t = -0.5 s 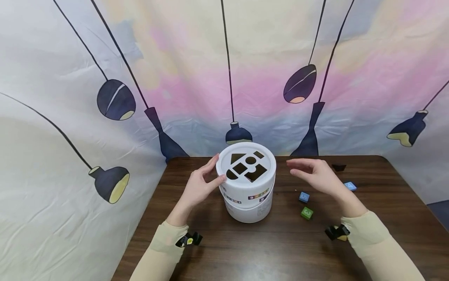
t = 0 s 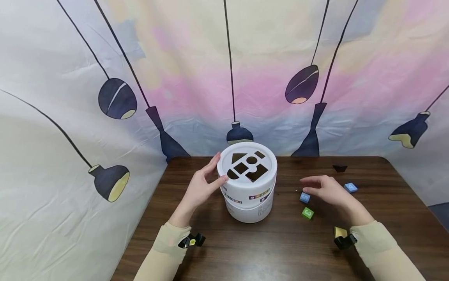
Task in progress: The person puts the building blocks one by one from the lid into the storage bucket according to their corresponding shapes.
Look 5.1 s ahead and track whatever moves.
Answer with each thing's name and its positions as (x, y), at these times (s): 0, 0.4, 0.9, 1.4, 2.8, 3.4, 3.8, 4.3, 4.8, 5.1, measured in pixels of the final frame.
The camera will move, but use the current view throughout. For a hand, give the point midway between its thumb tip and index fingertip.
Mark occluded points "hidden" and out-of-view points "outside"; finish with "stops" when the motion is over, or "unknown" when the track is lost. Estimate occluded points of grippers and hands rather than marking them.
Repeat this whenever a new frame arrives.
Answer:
small blue number block: (304, 197) (304, 197) (304, 196) (305, 196) (303, 193) (301, 189) (299, 183) (294, 164) (290, 152) (286, 149)
right hand: (296, 186) (301, 194) (299, 197) (298, 198) (296, 195) (296, 191) (293, 183) (290, 165) (283, 152) (280, 149)

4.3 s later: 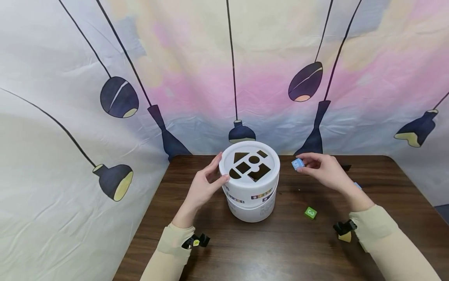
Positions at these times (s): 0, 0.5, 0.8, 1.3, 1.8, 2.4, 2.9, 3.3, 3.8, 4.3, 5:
small blue number block: (297, 164) (293, 153) (289, 150) (278, 150) (268, 148) (265, 149) (264, 149) (263, 149) (263, 150) (263, 150) hidden
right hand: (293, 164) (286, 152) (283, 149) (271, 148) (261, 148) (258, 149) stops

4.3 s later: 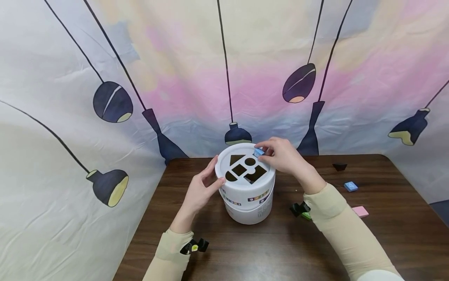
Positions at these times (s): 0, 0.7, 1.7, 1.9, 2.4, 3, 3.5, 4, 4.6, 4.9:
right hand: (252, 153) (252, 153) (275, 157) (283, 175) (299, 201) (300, 211) stops

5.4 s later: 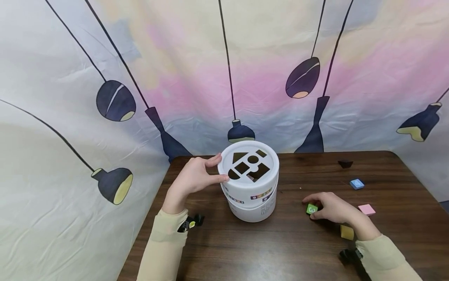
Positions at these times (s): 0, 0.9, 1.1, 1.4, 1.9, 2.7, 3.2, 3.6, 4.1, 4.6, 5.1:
green number block: (312, 209) (311, 202) (310, 198) (310, 189) (305, 169) (278, 148) (268, 149) (265, 147) (263, 148) (263, 148) hidden
right hand: (302, 210) (302, 202) (302, 198) (303, 188) (297, 168) (271, 146) (262, 147) (257, 146) stops

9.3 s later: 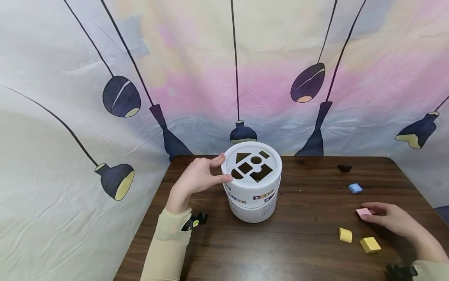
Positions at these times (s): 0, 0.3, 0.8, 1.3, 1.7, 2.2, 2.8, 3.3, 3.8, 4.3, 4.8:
pink half-round block: (363, 213) (364, 213) (364, 213) (361, 202) (353, 190) (328, 173) (288, 162) (257, 162) (239, 167) (237, 168) (235, 169)
right hand: (359, 211) (357, 213) (356, 214) (353, 201) (348, 190) (325, 172) (283, 161) (250, 162) (231, 167) (228, 168) (226, 170)

